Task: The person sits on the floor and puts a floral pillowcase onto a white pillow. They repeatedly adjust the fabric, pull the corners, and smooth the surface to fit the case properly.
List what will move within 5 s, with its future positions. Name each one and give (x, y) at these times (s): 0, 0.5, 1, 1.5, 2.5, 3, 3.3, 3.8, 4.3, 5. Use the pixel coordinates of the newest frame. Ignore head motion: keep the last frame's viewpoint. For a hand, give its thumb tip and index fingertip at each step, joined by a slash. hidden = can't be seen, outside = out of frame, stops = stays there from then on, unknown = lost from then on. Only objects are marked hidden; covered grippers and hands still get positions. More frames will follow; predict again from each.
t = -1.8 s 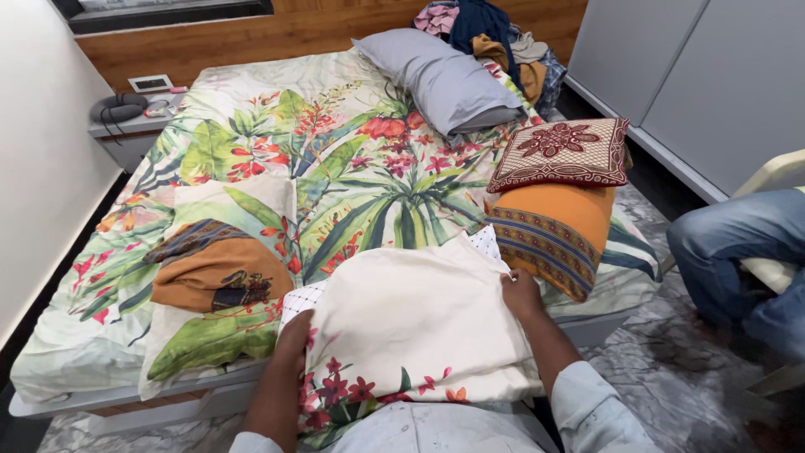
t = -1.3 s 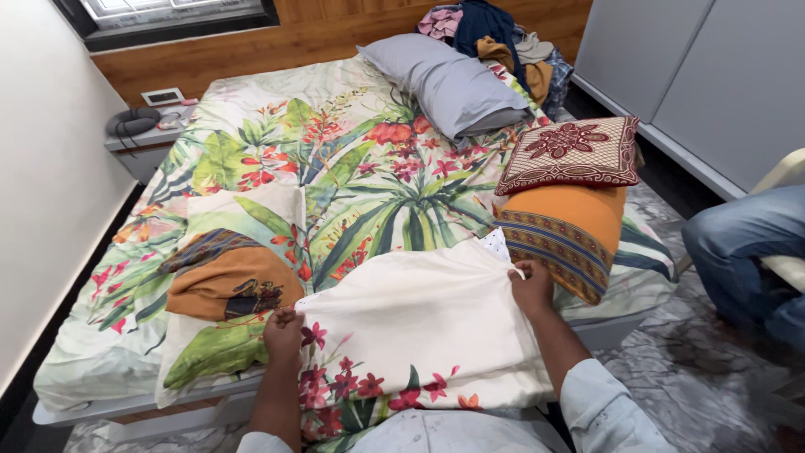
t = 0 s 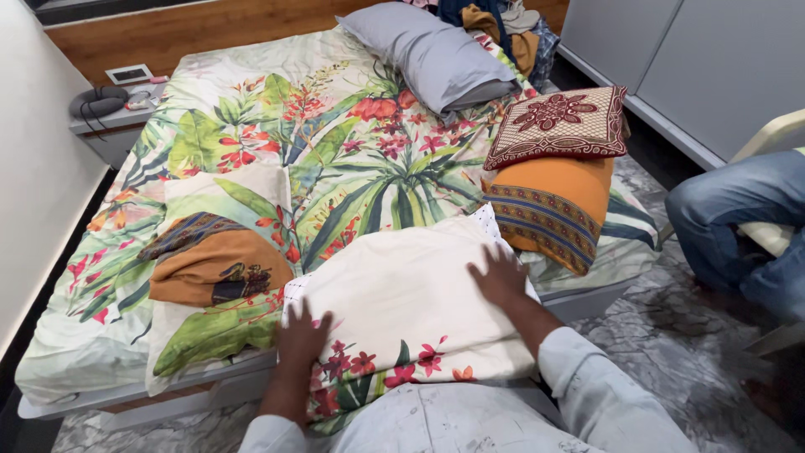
left hand: (333, 311)/(303, 292) (306, 311)/(305, 318) (290, 328)/(280, 327) (326, 301)/(318, 312) (347, 278)/(334, 263) (335, 303)/(302, 284) (388, 304)/(372, 277) (319, 296)/(300, 293) (315, 341)/(298, 319) (372, 310)/(352, 285)
right hand: (468, 266)/(486, 244) (480, 264)/(497, 256) (504, 269)/(515, 265) (480, 255)/(488, 260) (438, 249)/(446, 232) (480, 258)/(504, 235) (410, 309)/(411, 280) (476, 251)/(494, 246) (494, 288)/(512, 270) (414, 296)/(417, 266)

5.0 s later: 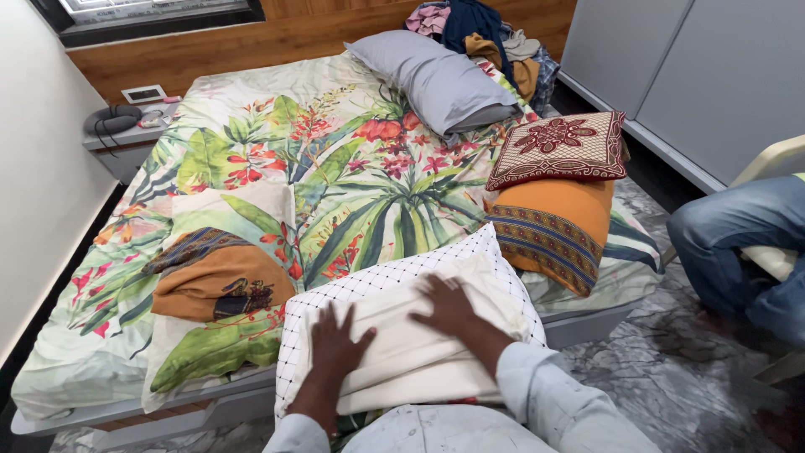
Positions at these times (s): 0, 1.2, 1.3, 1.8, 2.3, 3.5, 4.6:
cream floral pillowcase: (409, 342) (408, 343) (406, 346) (410, 340) (401, 321) (401, 335) (388, 308)
left hand: (372, 331)/(352, 305) (367, 304)/(360, 286) (373, 319)/(362, 296) (334, 316)/(315, 299) (285, 271)/(278, 270) (320, 364)/(304, 367) (271, 345)/(282, 350)
right hand: (414, 317)/(418, 287) (402, 296)/(397, 287) (398, 325)/(394, 311) (475, 272)/(486, 261) (463, 216)/(469, 200) (485, 323)/(504, 303) (487, 284)/(483, 291)

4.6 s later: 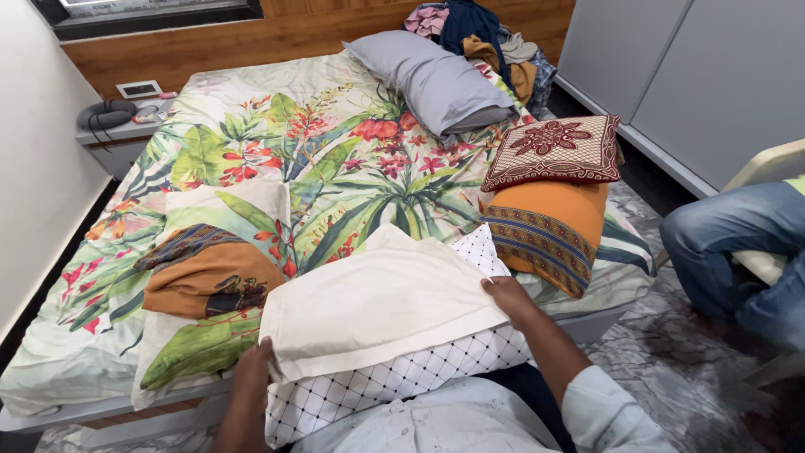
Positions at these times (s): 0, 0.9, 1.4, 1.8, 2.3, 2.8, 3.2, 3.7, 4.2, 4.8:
cream floral pillowcase: (384, 305) (403, 309) (392, 270) (406, 305) (403, 296) (402, 313) (425, 316) (349, 208) (346, 299) (352, 292)
white pillow with black lattice pattern: (409, 371) (409, 371) (409, 371) (409, 371) (409, 371) (409, 371) (409, 371) (409, 371) (409, 371) (418, 344)
left hand: (265, 340)/(277, 346) (294, 314)/(280, 328) (293, 295)/(287, 291) (364, 363)/(363, 353) (324, 342)/(325, 332) (335, 353)/(328, 344) (350, 357)/(336, 372) (202, 233)/(211, 246) (289, 377)/(277, 396) (303, 362)/(303, 350)
right hand: (483, 282)/(479, 289) (439, 341)/(441, 333) (465, 239)/(465, 239) (460, 250)/(461, 242) (432, 349)/(424, 339) (455, 296)/(444, 291) (509, 323)/(504, 316) (452, 145)/(450, 147) (452, 280)/(446, 270) (476, 288)/(501, 291)

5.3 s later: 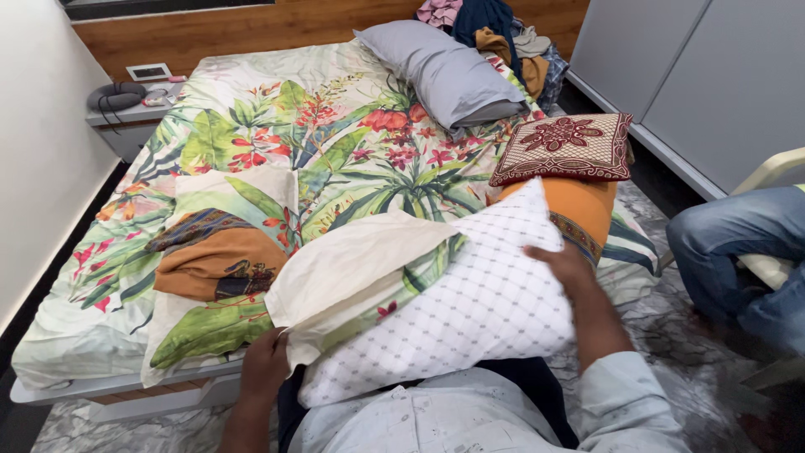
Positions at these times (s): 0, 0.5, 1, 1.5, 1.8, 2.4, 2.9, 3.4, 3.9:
cream floral pillowcase: (358, 274) (367, 282) (364, 273) (343, 278) (340, 280) (359, 275) (368, 280) (372, 273) (350, 274)
white pillow with black lattice pattern: (453, 308) (487, 310) (487, 311) (486, 309) (486, 309) (486, 309) (487, 312) (503, 310) (541, 239)
left hand: (284, 334)/(288, 328) (359, 338)/(357, 317) (338, 302)/(340, 306) (316, 306)/(322, 305) (324, 314)/(322, 318) (346, 308)/(345, 311) (337, 299)/(335, 303) (327, 262)/(317, 269) (306, 254)/(299, 260)
right hand: (527, 253)/(534, 245) (525, 270)/(535, 258) (449, 328)/(467, 266) (427, 324)/(428, 294) (381, 319)/(376, 300) (456, 226)/(457, 227) (443, 276)/(445, 244) (467, 247)/(481, 238) (546, 202)/(558, 208)

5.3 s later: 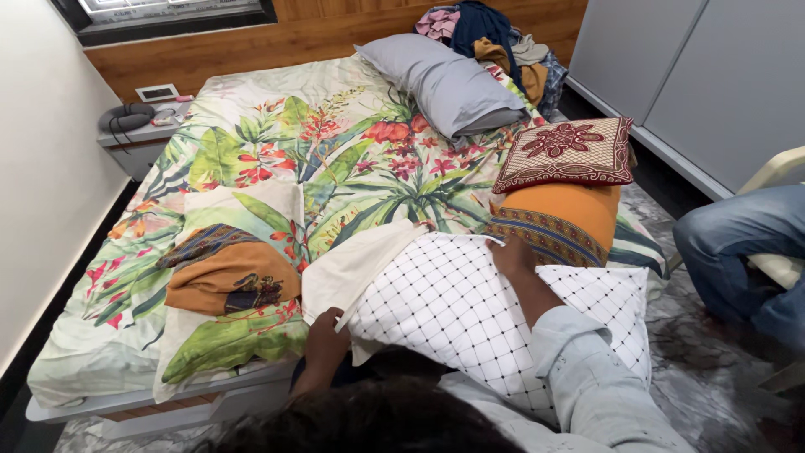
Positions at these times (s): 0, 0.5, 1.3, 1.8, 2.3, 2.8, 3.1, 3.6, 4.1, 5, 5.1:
cream floral pillowcase: (352, 271) (348, 288) (357, 291) (364, 283) (370, 258) (372, 260) (373, 269) (374, 271) (345, 184) (343, 237) (343, 237)
white pillow with black lattice pattern: (491, 315) (505, 323) (499, 320) (501, 321) (480, 320) (476, 320) (477, 327) (478, 330) (411, 286) (411, 314) (407, 313)
left hand: (348, 326)/(342, 318) (397, 326)/(390, 318) (390, 341)/(388, 328) (383, 347)/(367, 333) (355, 302)/(339, 292) (347, 298)/(335, 289) (364, 323)/(336, 308) (383, 324)/(350, 317) (306, 248)/(284, 218) (329, 323)/(342, 317) (311, 320)/(333, 305)
right hand: (486, 242)/(500, 247) (458, 256)/(473, 257) (421, 272)/(414, 260) (432, 268)/(453, 250) (433, 248)/(450, 237) (445, 246)/(448, 228) (439, 261)/(449, 251) (444, 252)/(449, 256) (406, 188)/(408, 179) (437, 274)/(453, 279) (431, 271)/(452, 270)

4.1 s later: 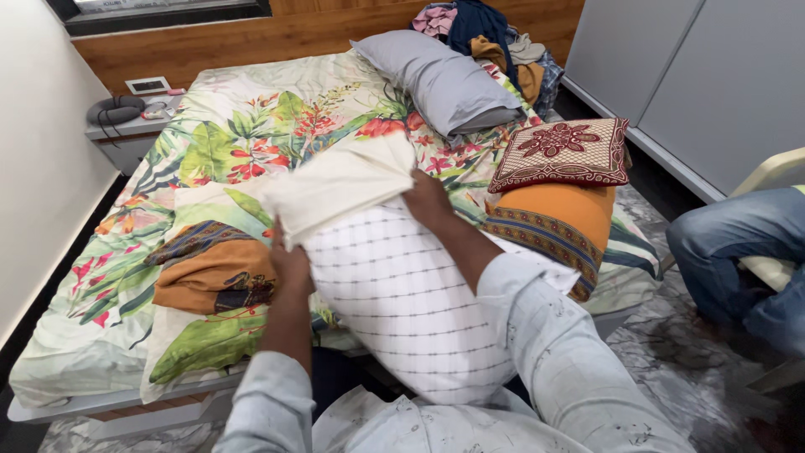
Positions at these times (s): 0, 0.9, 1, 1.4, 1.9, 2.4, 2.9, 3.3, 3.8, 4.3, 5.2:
cream floral pillowcase: (342, 184) (340, 238) (340, 238) (345, 270) (369, 308) (366, 303) (377, 302) (390, 292) (393, 301) (387, 314) (394, 311)
white pillow with black lattice pattern: (409, 289) (408, 317) (404, 316) (458, 305) (499, 321) (499, 321) (504, 316) (489, 315) (478, 341) (476, 350) (487, 353)
left hand: (301, 248)/(279, 218) (324, 325)/(337, 318) (306, 322)/(328, 307) (381, 338)/(369, 334) (407, 379)/(402, 392) (396, 352)/(404, 383) (396, 352)/(399, 368) (400, 341)/(404, 333) (403, 355)/(397, 332) (398, 359)/(395, 340) (416, 360)/(368, 321)
right hand: (404, 188)/(406, 179) (434, 275)/(451, 281) (428, 273)/(450, 271) (470, 249)/(480, 235) (434, 278)/(429, 271) (391, 269)/(397, 260) (424, 269)/(439, 261) (443, 253)/(452, 241) (398, 245)/(391, 249) (399, 247)/(394, 239) (443, 260)/(448, 253)

